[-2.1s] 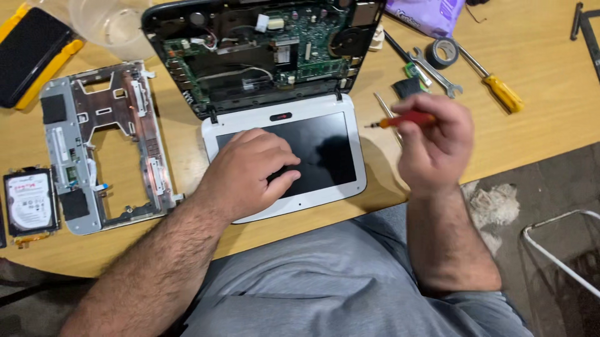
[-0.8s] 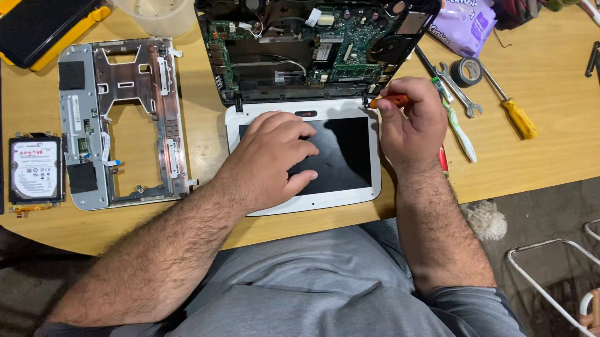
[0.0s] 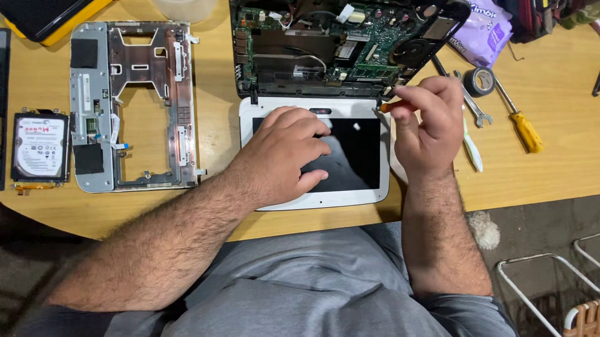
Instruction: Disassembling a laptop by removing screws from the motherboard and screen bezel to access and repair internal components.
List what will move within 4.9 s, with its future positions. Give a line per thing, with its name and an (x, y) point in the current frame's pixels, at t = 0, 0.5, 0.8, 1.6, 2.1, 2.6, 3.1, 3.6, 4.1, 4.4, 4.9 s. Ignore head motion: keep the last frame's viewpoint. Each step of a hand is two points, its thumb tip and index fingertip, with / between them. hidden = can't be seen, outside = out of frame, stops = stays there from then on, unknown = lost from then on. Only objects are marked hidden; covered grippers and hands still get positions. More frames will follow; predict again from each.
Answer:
orange-red screwdriver: (394, 107) (399, 104) (407, 110) (403, 104) (398, 107) (406, 101) (403, 103) (400, 108) (408, 101) (400, 107) (408, 103)
right hand: (401, 110)/(398, 86) (411, 107)/(405, 85) (418, 109)/(420, 94) (422, 105)/(416, 90) (397, 108)/(413, 91) (412, 102)/(418, 84) (414, 103)/(416, 89) (401, 107)/(416, 91) (407, 101)/(420, 87) (402, 101)/(420, 89) (415, 102)/(422, 85)

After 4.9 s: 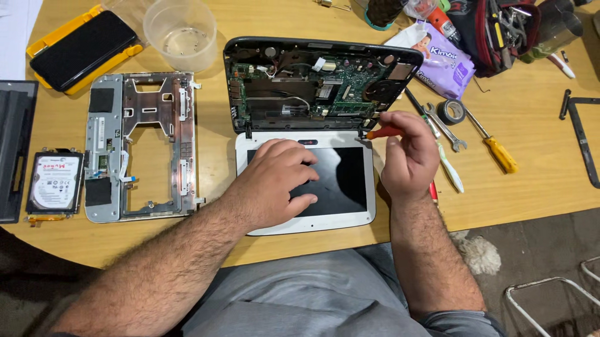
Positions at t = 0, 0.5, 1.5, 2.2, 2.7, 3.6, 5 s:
orange-red screwdriver: (382, 133) (380, 134) (382, 134) (370, 161) (316, 169) (295, 161) (292, 157)
red-handled paintbrush: (433, 191) (433, 191) (433, 191) (433, 191) (433, 191) (433, 191) (429, 162)
left hand: (312, 198)/(315, 179) (312, 197)/(315, 178) (314, 196)/(317, 177) (320, 182)/(324, 153) (322, 185)/(320, 178) (312, 176)/(316, 164) (306, 170)/(307, 159)
right hand: (388, 131)/(392, 118) (382, 135)/(386, 124) (390, 127)/(400, 119) (378, 160)/(393, 150) (326, 199)/(344, 157) (333, 185)/(335, 184) (430, 208)/(440, 203)

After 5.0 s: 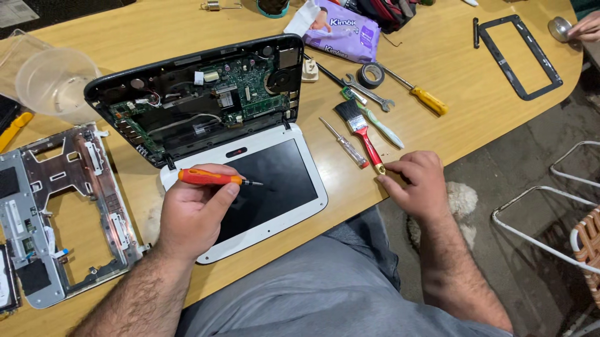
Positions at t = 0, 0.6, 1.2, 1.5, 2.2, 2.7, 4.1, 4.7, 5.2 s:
red-handled paintbrush: (362, 133) (350, 132) stops
right hand: (378, 175)/(386, 167) (385, 163)/(386, 156) (384, 162)/(386, 155) (388, 161)/(389, 156) (386, 163)/(388, 158) (386, 158)/(389, 155) (403, 161)/(405, 157) (396, 156)/(394, 137) (395, 158)/(392, 136)

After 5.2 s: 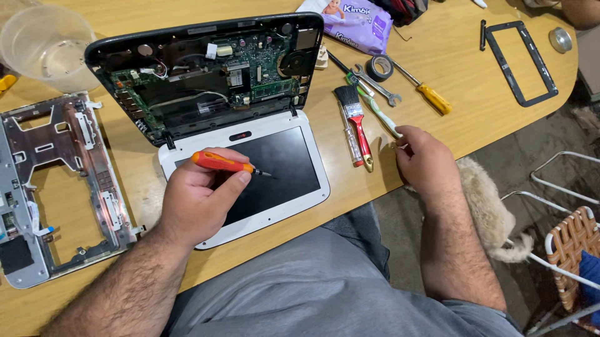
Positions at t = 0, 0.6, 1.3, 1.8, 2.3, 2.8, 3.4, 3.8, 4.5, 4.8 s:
orange-red screwdriver: (227, 164) (256, 200) (195, 197) (195, 243) (195, 243) (196, 268) (196, 268) (196, 268) (197, 259) (193, 277)
left hand: (244, 175)/(245, 160) (248, 212)/(245, 195) (170, 214)/(162, 192) (199, 253)/(187, 242) (199, 252)/(190, 241) (201, 253)/(195, 236) (210, 251)/(189, 251) (211, 249)/(197, 252) (211, 248)/(195, 242) (205, 259)/(198, 256)
right hand: (398, 153)/(397, 131) (255, 212)/(242, 181) (192, 202)/(176, 185) (194, 257)/(180, 248) (193, 257)/(180, 245) (192, 274)/(167, 280) (189, 271)/(180, 275) (193, 274)/(180, 287) (192, 276)/(177, 274) (188, 271)/(173, 284)

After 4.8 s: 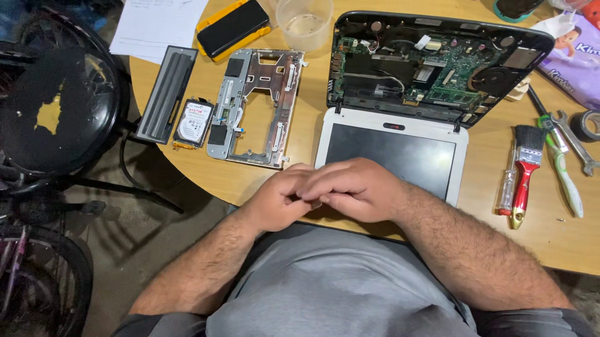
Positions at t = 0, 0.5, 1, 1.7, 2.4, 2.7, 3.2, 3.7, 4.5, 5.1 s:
orange-red screwdriver: (317, 201) hidden hidden hidden (336, 168) (333, 169) (308, 160) (325, 172) (306, 149) (312, 148)
tiny silver screw: hidden hidden hidden hidden hidden hidden (352, 176) (443, 197) (579, 228) (569, 224)
left hand: (320, 203)/(317, 197) (324, 200)/(318, 192) (322, 196)/(316, 183) (323, 193)/(320, 187) (318, 189)/(320, 171) (331, 185)/(330, 170) (324, 172)/(318, 158) (334, 183)/(327, 168) (307, 169)/(299, 129) (312, 165)/(308, 137)
right hand: (316, 195)/(303, 198) (319, 194)/(305, 194) (318, 192)/(304, 190) (323, 186)/(301, 184) (334, 174)/(327, 156) (330, 176)/(326, 154) (366, 192)/(373, 154) (365, 188)/(368, 177) (584, 233)/(587, 233) (576, 229)/(575, 225)

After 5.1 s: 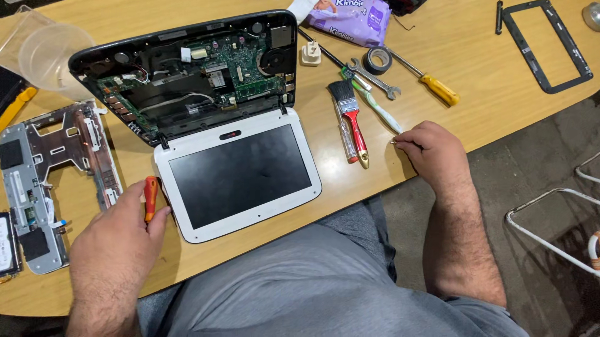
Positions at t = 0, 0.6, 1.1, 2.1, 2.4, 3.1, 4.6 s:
left hand: (166, 214)/(146, 187) (168, 224)/(145, 196) (180, 231)/(163, 203) (216, 238)/(209, 225) (215, 238)/(208, 224) (222, 235)/(213, 211) (253, 223)/(226, 207)
right hand: (400, 142)/(398, 140) (406, 157)/(401, 148) (412, 157)/(409, 149) (437, 164)/(435, 164) (476, 172)/(477, 171) (434, 210)/(430, 213) (294, 208)/(283, 193)

